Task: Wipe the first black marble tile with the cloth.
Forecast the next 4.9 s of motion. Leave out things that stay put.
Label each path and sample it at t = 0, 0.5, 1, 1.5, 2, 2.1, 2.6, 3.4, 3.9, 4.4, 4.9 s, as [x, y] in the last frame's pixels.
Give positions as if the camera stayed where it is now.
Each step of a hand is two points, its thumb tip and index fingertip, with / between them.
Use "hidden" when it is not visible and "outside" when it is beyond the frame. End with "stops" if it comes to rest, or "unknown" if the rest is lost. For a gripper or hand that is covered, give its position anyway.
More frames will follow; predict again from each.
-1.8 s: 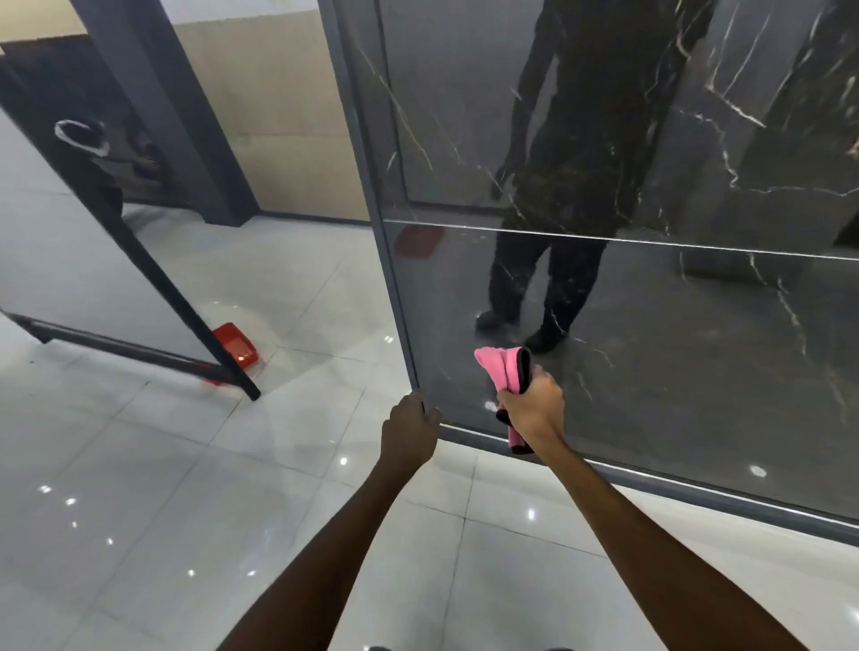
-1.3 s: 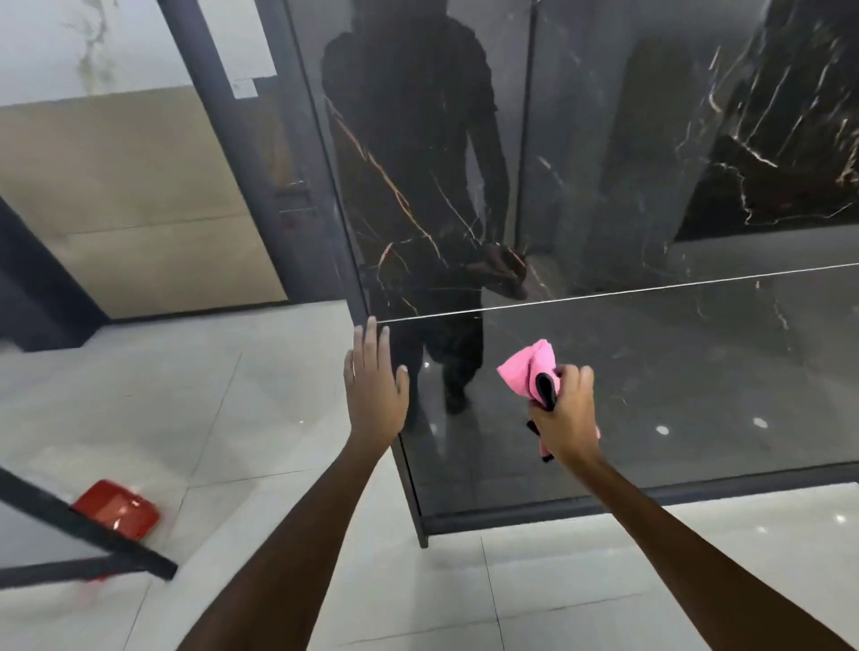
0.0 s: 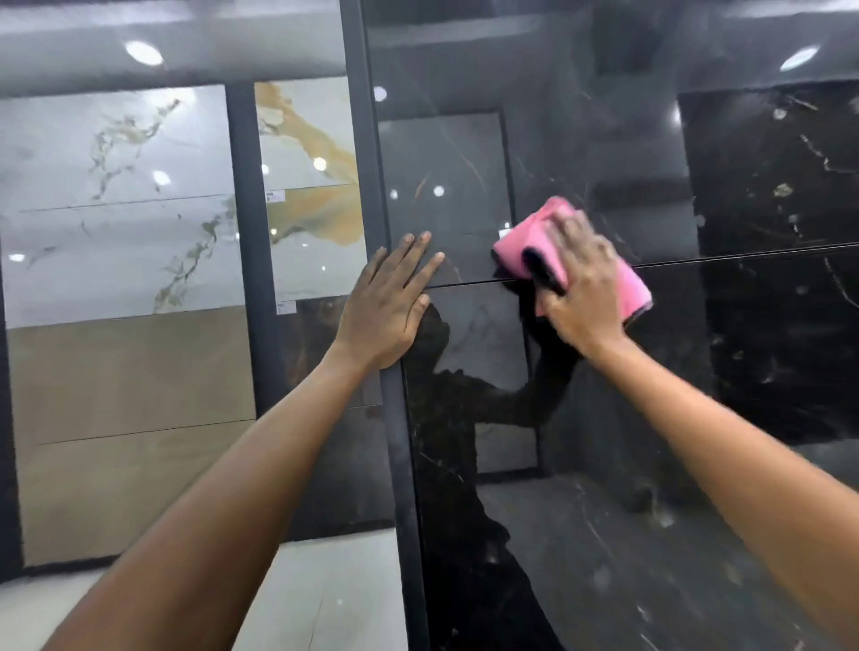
pink cloth with black trim: [566, 262] [480, 353] [452, 441] [461, 599] [566, 363] [560, 505] [536, 551] [627, 409] [642, 420] [621, 408] [580, 442]
left hand: [419, 292]/[432, 250] [408, 290]/[419, 247] [410, 292]/[420, 250] [411, 290]/[415, 249] [458, 392]/[452, 342] [459, 393]/[452, 344] [459, 392]/[452, 341] [494, 449]/[486, 399] [493, 448]/[486, 399] [484, 449]/[479, 398] [484, 450]/[481, 401]
right hand: [534, 331]/[523, 260] [480, 396]/[443, 334] [464, 523]/[400, 495] [483, 642]/[410, 629] [549, 425]/[525, 356] [555, 550]/[497, 496] [550, 602]/[481, 568] [600, 450]/[596, 382] [607, 448]/[621, 377] [587, 448]/[584, 381] [572, 485]/[549, 416]

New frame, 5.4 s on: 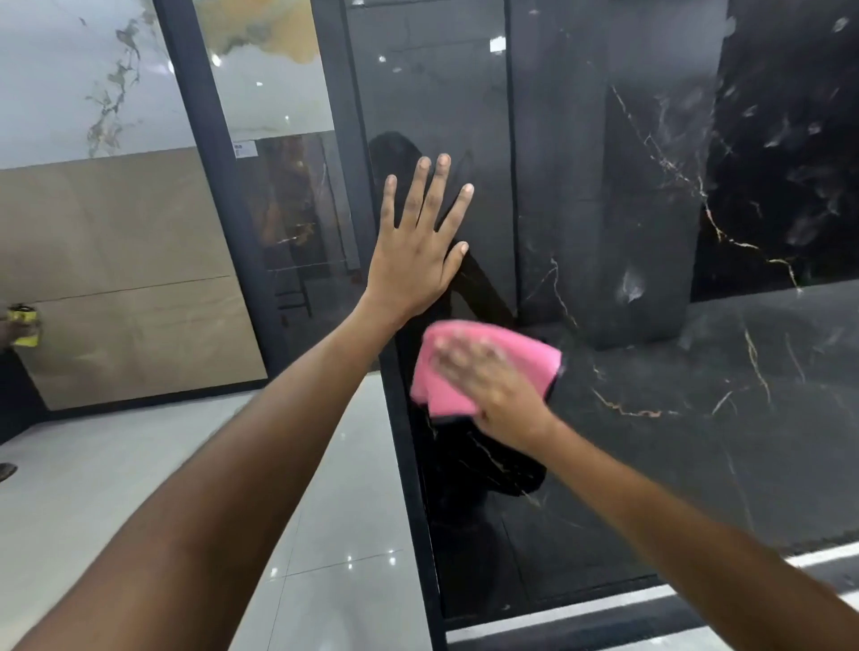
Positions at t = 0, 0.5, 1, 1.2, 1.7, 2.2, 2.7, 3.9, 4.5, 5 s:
pink cloth with black trim: [483, 368] [474, 473] [549, 432] [567, 437] [524, 478] [480, 515] [480, 557] [635, 344] [572, 304] [586, 239]
left hand: [459, 237]/[458, 182] [467, 282]/[469, 233] [474, 314]/[472, 267] [474, 316]/[472, 270] [484, 348]/[478, 291] [486, 364]/[497, 314] [486, 366]/[495, 320] [510, 376]/[510, 336] [471, 243]/[449, 191] [471, 244]/[450, 193]
right hand: [479, 410]/[435, 375] [490, 491]/[429, 487] [551, 473]/[509, 446] [571, 434]/[540, 402] [535, 502]/[483, 480] [505, 547]/[447, 535] [523, 577]/[461, 573] [605, 366]/[619, 318] [562, 341]/[535, 283] [578, 298]/[558, 222]

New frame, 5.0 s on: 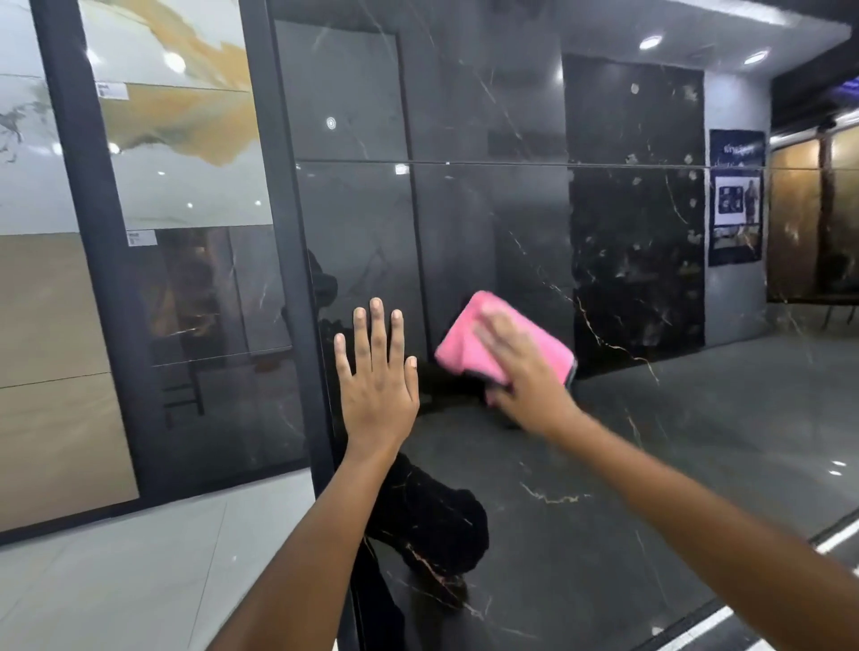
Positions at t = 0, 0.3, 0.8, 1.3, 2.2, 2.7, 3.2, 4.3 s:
pink cloth with black trim: [502, 346] [574, 255] [608, 196] [475, 197] [640, 219] [575, 252] [556, 255] [538, 344]
left hand: [405, 352]/[385, 308] [420, 305]/[398, 277] [421, 274]/[394, 230] [418, 269]/[381, 231] [475, 280]/[449, 241] [428, 401]/[402, 365] [428, 402]/[405, 365] [421, 415]/[402, 374]
right hand: [500, 397]/[478, 333] [552, 269]/[574, 214] [566, 199]/[602, 152] [461, 220]/[444, 155] [606, 254]/[613, 204] [557, 269]/[558, 221] [529, 290]/[520, 248] [521, 369]/[513, 326]

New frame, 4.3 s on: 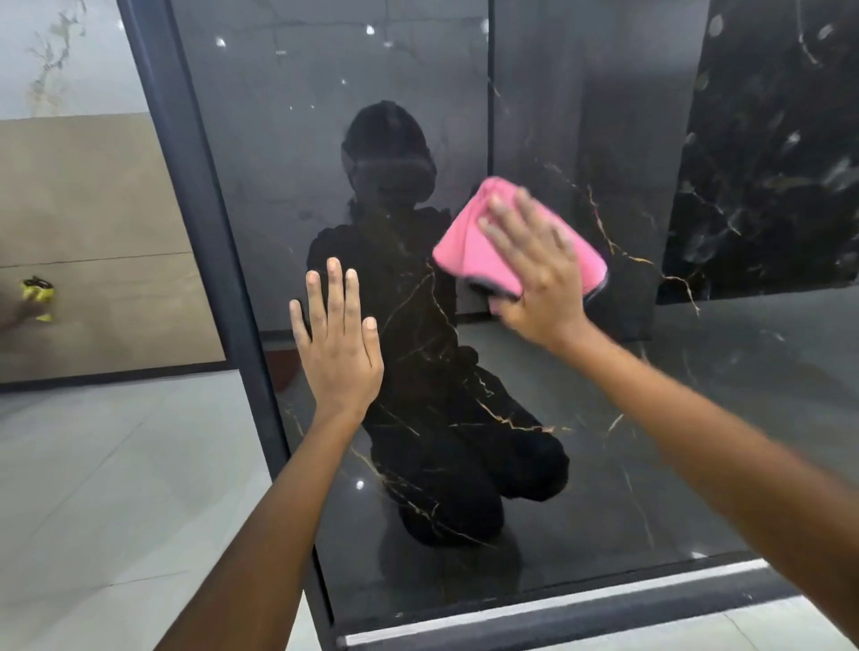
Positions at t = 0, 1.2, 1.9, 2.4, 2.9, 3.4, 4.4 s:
pink cloth with black trim: [515, 244] [504, 505] [541, 411] [508, 470] [488, 509] [472, 582] [569, 518]
left hand: [361, 315]/[336, 267] [401, 410]/[391, 371] [406, 449]/[393, 415] [410, 454]/[396, 421] [397, 526]/[391, 491] [402, 541]/[393, 506] [465, 480]/[449, 446]
right hand: [492, 275]/[483, 217] [518, 505]/[466, 508] [519, 423]/[512, 395] [498, 485]/[468, 462] [480, 527]/[447, 510] [486, 594]/[436, 593] [567, 528]/[535, 503]

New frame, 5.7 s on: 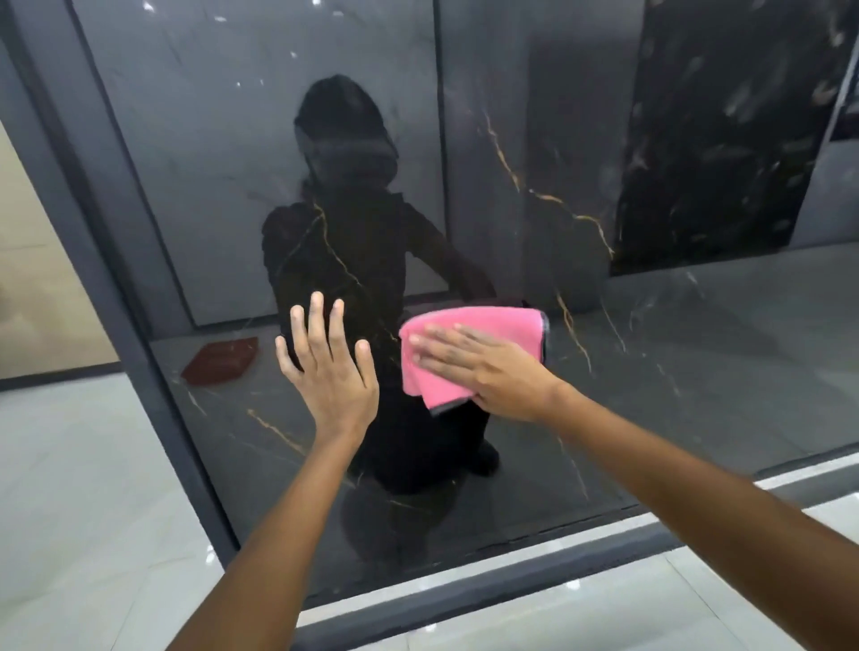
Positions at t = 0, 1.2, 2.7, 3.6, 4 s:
pink cloth with black trim: [470, 352] outside [618, 115] [673, 129] [654, 50]
left hand: [358, 330]/[336, 292] [342, 84]/[312, 30] [490, 84]/[460, 21] [484, 98]/[454, 33] [485, 94]/[455, 32]
right hand: [481, 358]/[432, 327] [621, 34]/outside [583, 166]/[602, 61] [630, 192]/[629, 120] [611, 124]/[606, 47]

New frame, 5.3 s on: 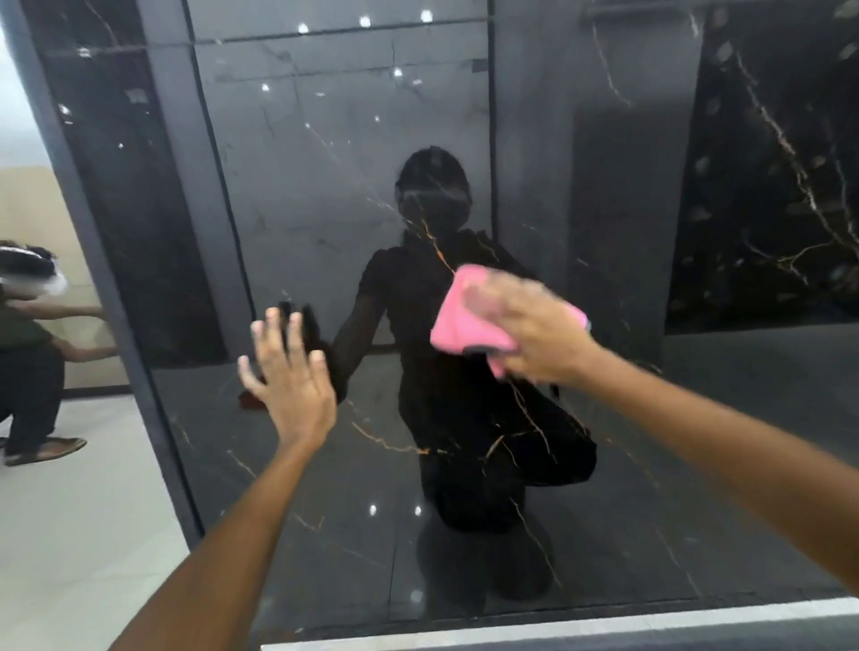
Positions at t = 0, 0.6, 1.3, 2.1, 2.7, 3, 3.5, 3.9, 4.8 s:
pink cloth with black trim: [499, 315] [441, 404] [510, 270] [511, 513] [538, 495] [521, 549] [493, 623] [511, 612] [625, 564]
left hand: [316, 353]/[294, 318] [292, 357]/[269, 321] [296, 364]/[272, 333] [372, 425]/[354, 390] [375, 439]/[356, 408] [389, 489]/[375, 457] [384, 499]/[371, 468] [385, 505]/[376, 472] [500, 499]/[499, 469]
right hand: [498, 349]/[469, 294] [450, 421]/[400, 410] [481, 320]/[469, 264] [530, 520]/[480, 508] [534, 489]/[511, 457] [517, 552]/[484, 536] [492, 615]/[446, 612] [524, 609]/[473, 605] [609, 552]/[655, 578]

